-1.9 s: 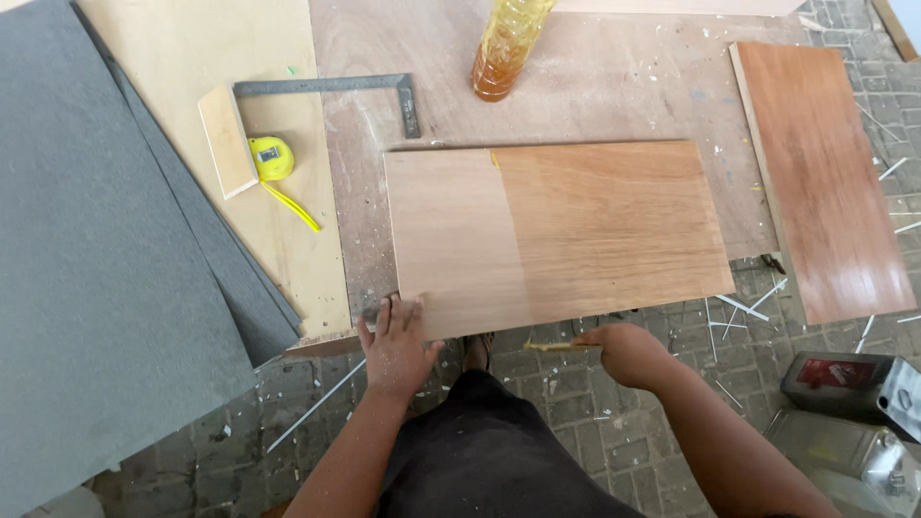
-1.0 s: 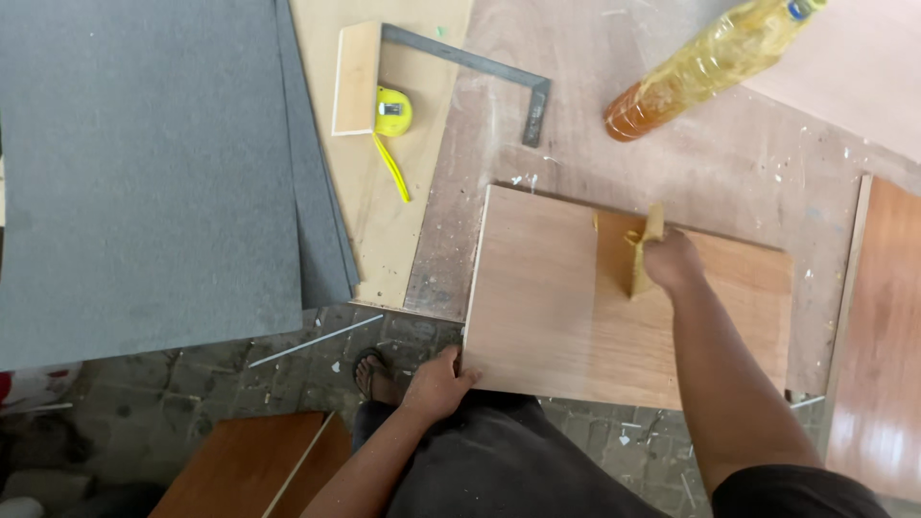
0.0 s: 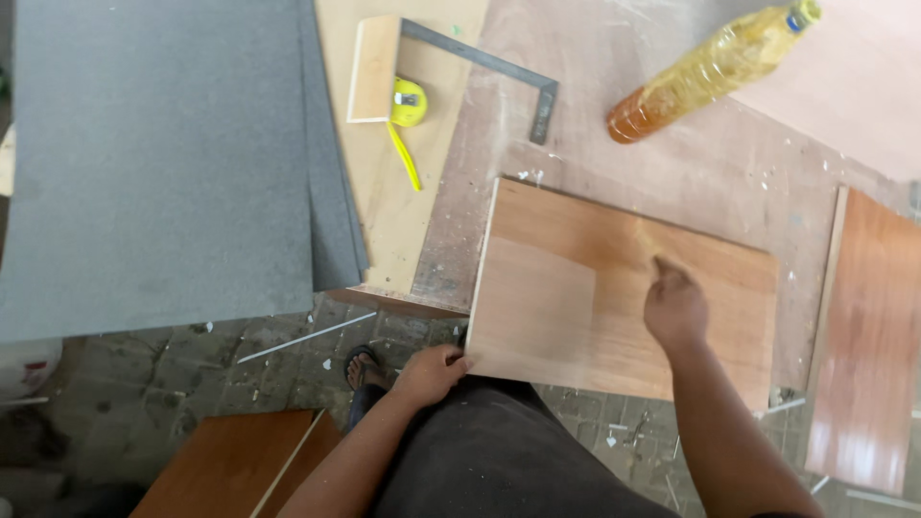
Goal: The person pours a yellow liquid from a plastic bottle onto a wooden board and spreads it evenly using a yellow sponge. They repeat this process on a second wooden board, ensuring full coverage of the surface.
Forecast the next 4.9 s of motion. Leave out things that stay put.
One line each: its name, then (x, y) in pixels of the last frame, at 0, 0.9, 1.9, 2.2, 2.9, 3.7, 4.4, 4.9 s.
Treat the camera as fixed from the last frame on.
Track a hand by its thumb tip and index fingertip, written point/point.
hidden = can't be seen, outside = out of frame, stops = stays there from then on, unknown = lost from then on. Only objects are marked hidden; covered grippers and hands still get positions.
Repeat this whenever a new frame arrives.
yellow flat glue spreader: (658, 266) (465, 250) (535, 291) (448, 295) (572, 340) (628, 351) (434, 341) (642, 331)
left hand: (471, 357)/(463, 356) (469, 369)/(460, 367) (461, 363)/(461, 359) (438, 376)/(439, 359) (457, 352)/(463, 354) (461, 339)/(463, 339) (346, 371)/(352, 376) (256, 469)/(252, 475)
right hand: (660, 282)/(656, 260) (472, 253)/(485, 230) (523, 324)/(532, 288) (458, 300)/(469, 280) (596, 378)/(575, 348) (637, 377)/(639, 346) (440, 371)/(444, 338) (647, 359)/(651, 327)

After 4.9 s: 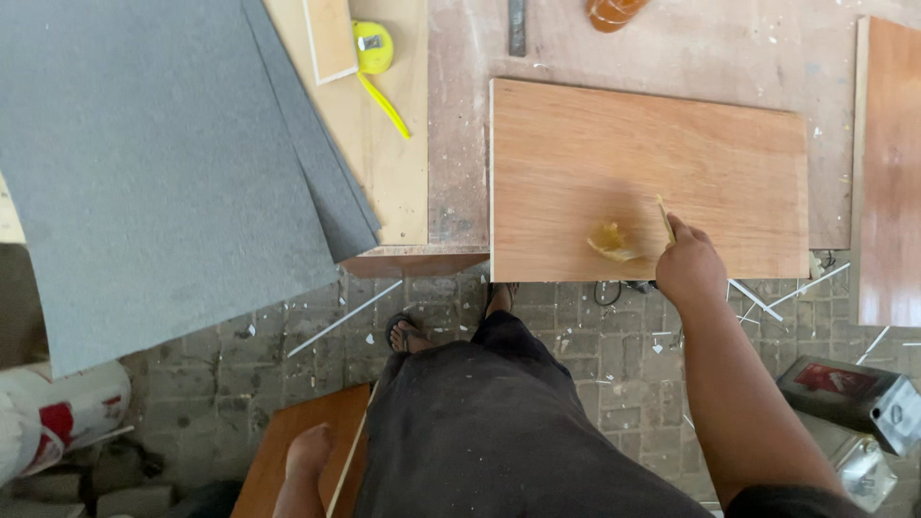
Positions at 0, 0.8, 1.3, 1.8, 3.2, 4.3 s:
yellow flat glue spreader: (666, 222) (617, 154) (571, 190) (562, 130) (513, 54) (599, 137)
left hand: (330, 440)/(328, 446) (324, 425)/(324, 429) (325, 430)/(327, 430) (344, 436)/(331, 426) (360, 483)/(370, 479) (344, 414)/(343, 430)
right hand: (677, 248)/(675, 216) (630, 189)/(625, 160) (565, 183)/(562, 178) (577, 132)/(568, 132) (526, 40)/(518, 25) (604, 122)/(598, 126)

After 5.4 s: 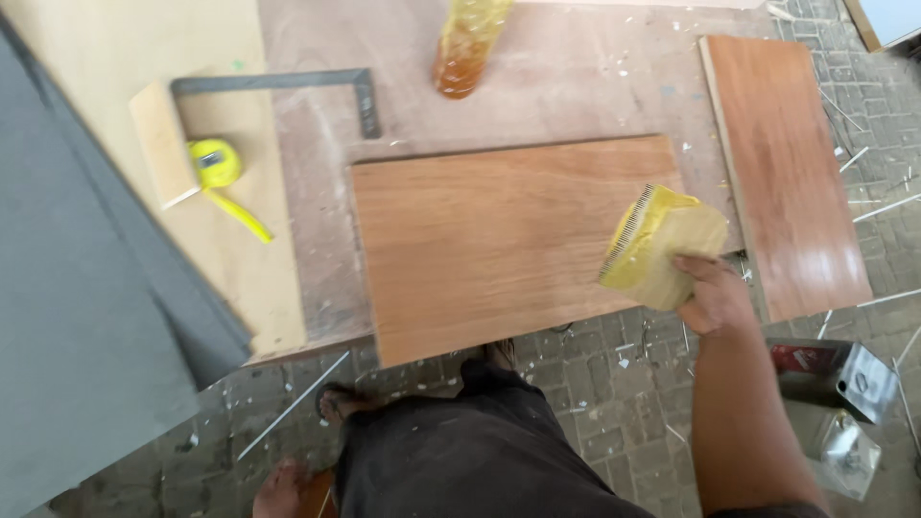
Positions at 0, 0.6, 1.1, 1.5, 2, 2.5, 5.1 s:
yellow flat glue spreader: (662, 248) (675, 135) (656, 145) (664, 187) (700, 268) (698, 242) (677, 257)
left hand: (295, 461)/(308, 466) (431, 379)/(446, 366) (450, 359)/(474, 350) (471, 345)/(497, 336) stops
right hand: (677, 301)/(673, 260) (711, 156)/(687, 139) (686, 161)/(657, 146) (714, 189)/(673, 189) (735, 272)/(703, 271) (752, 263)/(719, 248) (701, 279)/(688, 278)

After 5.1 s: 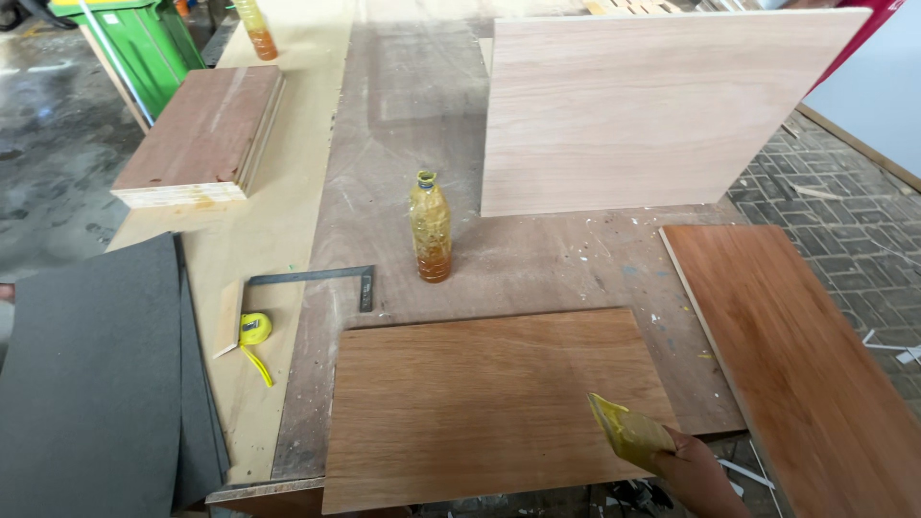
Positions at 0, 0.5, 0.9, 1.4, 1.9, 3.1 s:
yellow flat glue spreader: (632, 433) (633, 425) (635, 420) (605, 408) (586, 438) (599, 307)
right hand: (660, 461)/(649, 459) (662, 455)/(644, 450) (663, 446)/(656, 440) (640, 430)/(613, 414) (619, 467)/(591, 448) (616, 332)/(607, 309)

